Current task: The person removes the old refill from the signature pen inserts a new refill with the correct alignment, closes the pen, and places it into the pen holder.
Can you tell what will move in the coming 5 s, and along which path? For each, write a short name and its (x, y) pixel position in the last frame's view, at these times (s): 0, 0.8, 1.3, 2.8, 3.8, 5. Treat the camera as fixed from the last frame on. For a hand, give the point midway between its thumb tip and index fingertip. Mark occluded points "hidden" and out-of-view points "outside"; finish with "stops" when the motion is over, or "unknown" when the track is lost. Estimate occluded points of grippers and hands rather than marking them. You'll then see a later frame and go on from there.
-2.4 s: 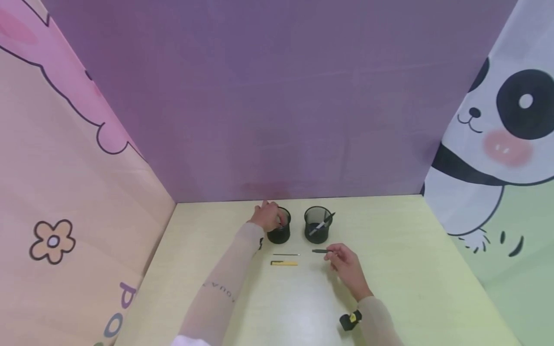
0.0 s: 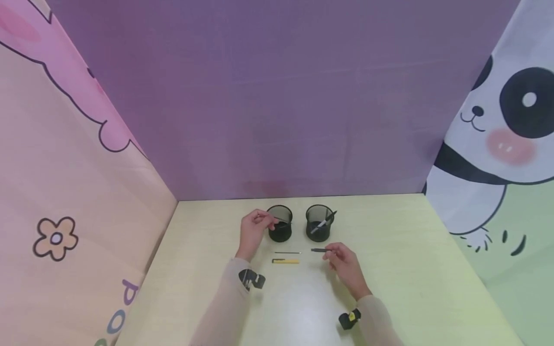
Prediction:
thin pen refill: (278, 221) (277, 246) (274, 247) (289, 243) (291, 245) (294, 247)
black pen grip section: (320, 250) (320, 250) (320, 250) (316, 247) (314, 247) (308, 249)
left hand: (273, 216) (268, 232) (263, 239) (274, 243) (278, 245) (287, 249)
right hand: (327, 251) (327, 251) (328, 251) (324, 247) (322, 248) (316, 249)

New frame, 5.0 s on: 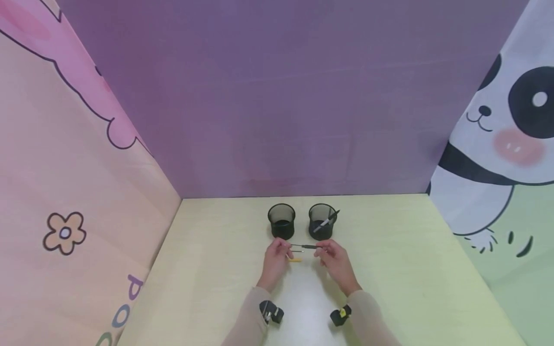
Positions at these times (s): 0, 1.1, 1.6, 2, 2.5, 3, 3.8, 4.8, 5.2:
yellow pen barrel: (293, 260) (293, 260) (293, 260) (293, 260) (289, 262) (289, 262) (289, 248) (292, 250) (296, 252)
left hand: (290, 247) (294, 248) (290, 247) (291, 258) (287, 262) (286, 261) (285, 246) (289, 249) (293, 251)
right hand: (318, 247) (321, 249) (324, 249) (326, 249) (326, 248) (328, 249) (330, 249) (327, 252) (324, 253)

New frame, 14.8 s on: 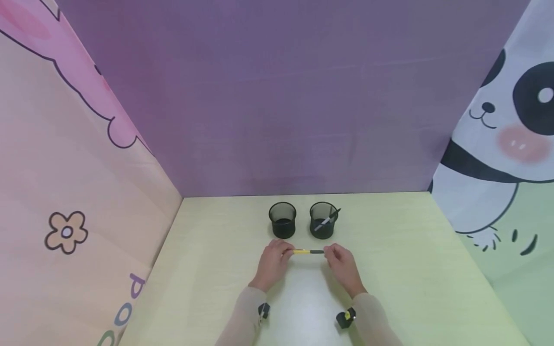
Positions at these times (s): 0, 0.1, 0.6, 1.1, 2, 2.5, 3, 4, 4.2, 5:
black pen grip section: (318, 252) (318, 253) (319, 253) (321, 253) (319, 251) (320, 250) (320, 251) (321, 246) (321, 248) (338, 238)
yellow pen barrel: (299, 252) (300, 253) (301, 252) (302, 253) (301, 251) (302, 251) (302, 251) (302, 250) (303, 252) (315, 241)
left hand: (295, 250) (296, 250) (297, 251) (298, 251) (297, 249) (297, 250) (297, 250) (299, 251) (300, 252) (273, 253)
right hand: (327, 251) (327, 252) (330, 253) (329, 252) (328, 249) (328, 249) (328, 249) (324, 247) (324, 248) (341, 239)

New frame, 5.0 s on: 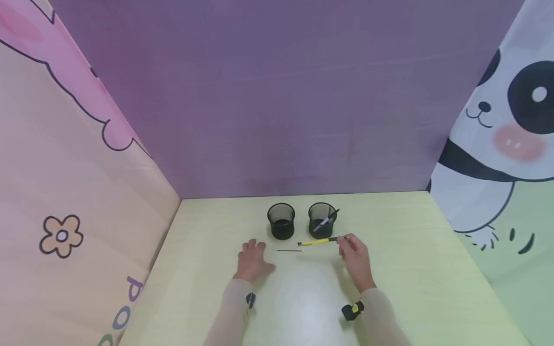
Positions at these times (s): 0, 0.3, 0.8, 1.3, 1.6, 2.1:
black pen grip section: (337, 238) (344, 230) (350, 217) (336, 217) (333, 216) (331, 215)
yellow pen barrel: (313, 242) (320, 231) (328, 216) (323, 222) stops
right hand: (340, 240) (346, 232) (352, 218) (338, 217) (337, 218) (339, 213)

